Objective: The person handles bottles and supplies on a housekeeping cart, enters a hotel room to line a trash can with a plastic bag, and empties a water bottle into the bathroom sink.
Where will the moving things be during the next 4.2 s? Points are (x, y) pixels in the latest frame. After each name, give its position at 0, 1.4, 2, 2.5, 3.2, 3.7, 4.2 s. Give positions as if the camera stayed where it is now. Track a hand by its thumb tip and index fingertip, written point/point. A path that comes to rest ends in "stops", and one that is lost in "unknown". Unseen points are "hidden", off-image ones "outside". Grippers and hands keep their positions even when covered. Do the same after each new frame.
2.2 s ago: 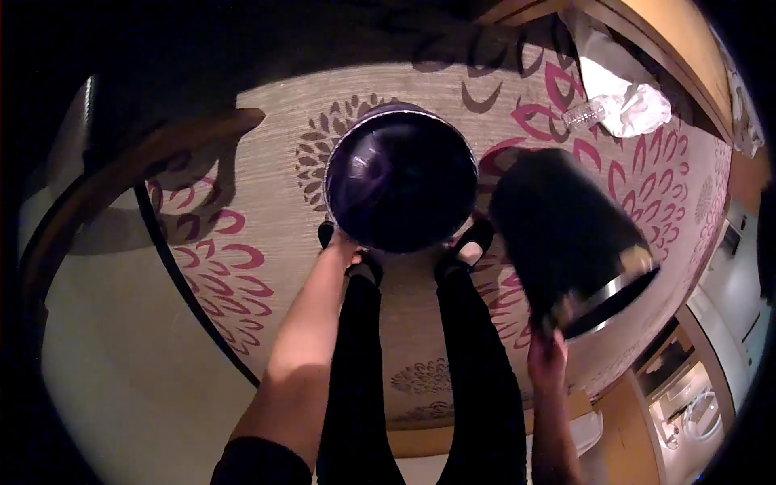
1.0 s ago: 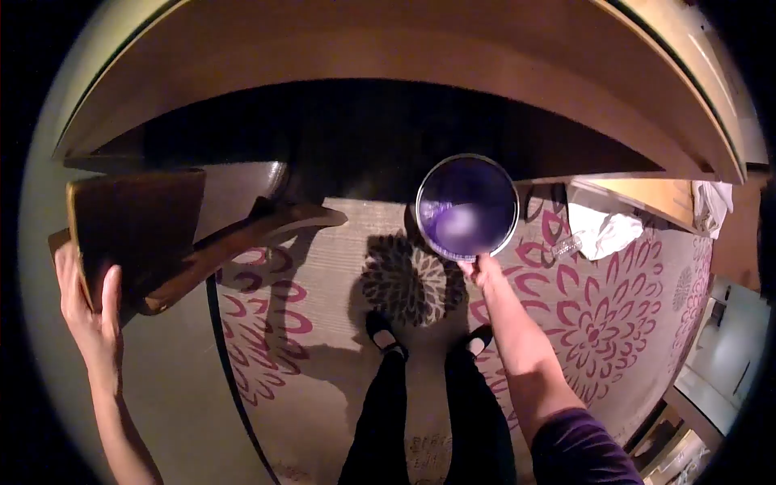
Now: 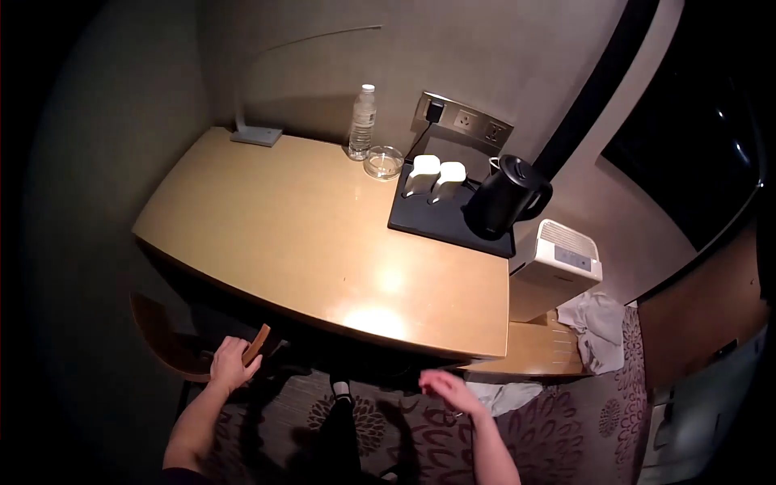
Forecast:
clear plastic water bottle: (361, 124) (349, 134) (425, 437) outside outside outside outside
white bottle cap: (367, 89) (365, 93) outside outside hidden hidden hidden
left hand: (258, 359)/(248, 351) (377, 123)/(361, 116) outside/(480, 463) outside outside outside outside
right hand: (431, 382)/(422, 378) (494, 338)/(489, 332) outside outside outside outside unknown

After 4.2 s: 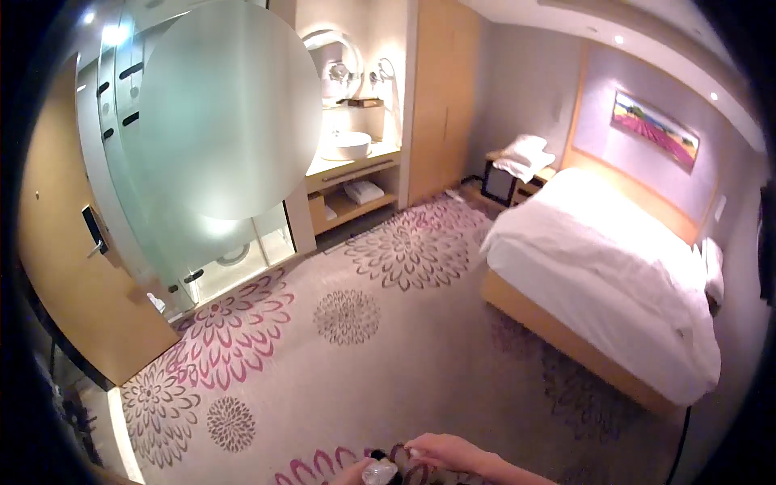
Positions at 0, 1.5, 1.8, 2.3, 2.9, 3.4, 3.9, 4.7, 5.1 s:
clear plastic water bottle: (380, 472) (347, 169) (353, 152) (357, 141) (347, 140) (349, 135) (362, 131) stops
white bottle cap: hidden hidden hidden (423, 178) (396, 146) (378, 128) (371, 135) (366, 136) (365, 136)
left hand: (384, 482)/(374, 461) (354, 169)/(346, 169) (355, 147)/(351, 149) (352, 132)/(353, 138) (340, 138)/(349, 137) (344, 134)/(351, 134) (355, 131)/(360, 130) stops
right hand: (416, 461)/(407, 448) (429, 231)/(431, 236) (432, 229)/(434, 232) (419, 178)/(420, 180) (394, 146)/(394, 147) (377, 129)/(376, 129) (372, 135)/(369, 136) (366, 136)/(364, 137) (365, 136)/(363, 137)

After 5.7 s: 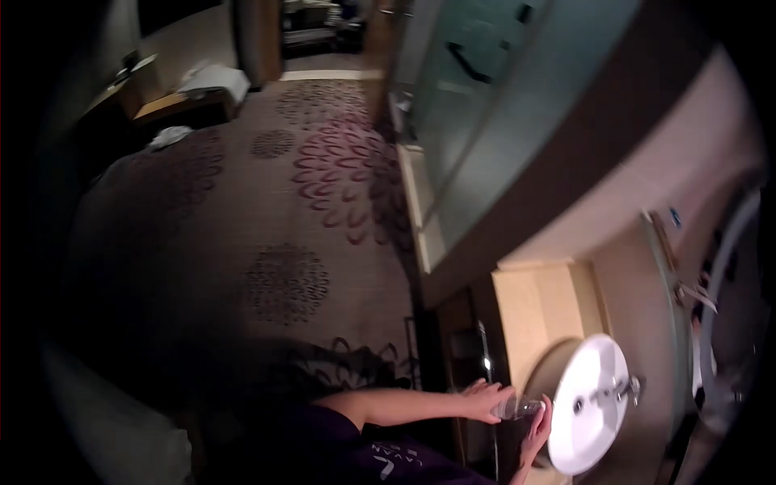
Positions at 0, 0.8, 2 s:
clear plastic water bottle: (500, 405) (239, 177) hidden
white bottle cap: (497, 392) (254, 140) hidden
left hand: (496, 419)/(514, 389) (226, 163)/(271, 174) (156, 215)/(160, 221)
right hand: (545, 409)/(547, 397) (260, 140)/(247, 141) (197, 133)/(198, 132)

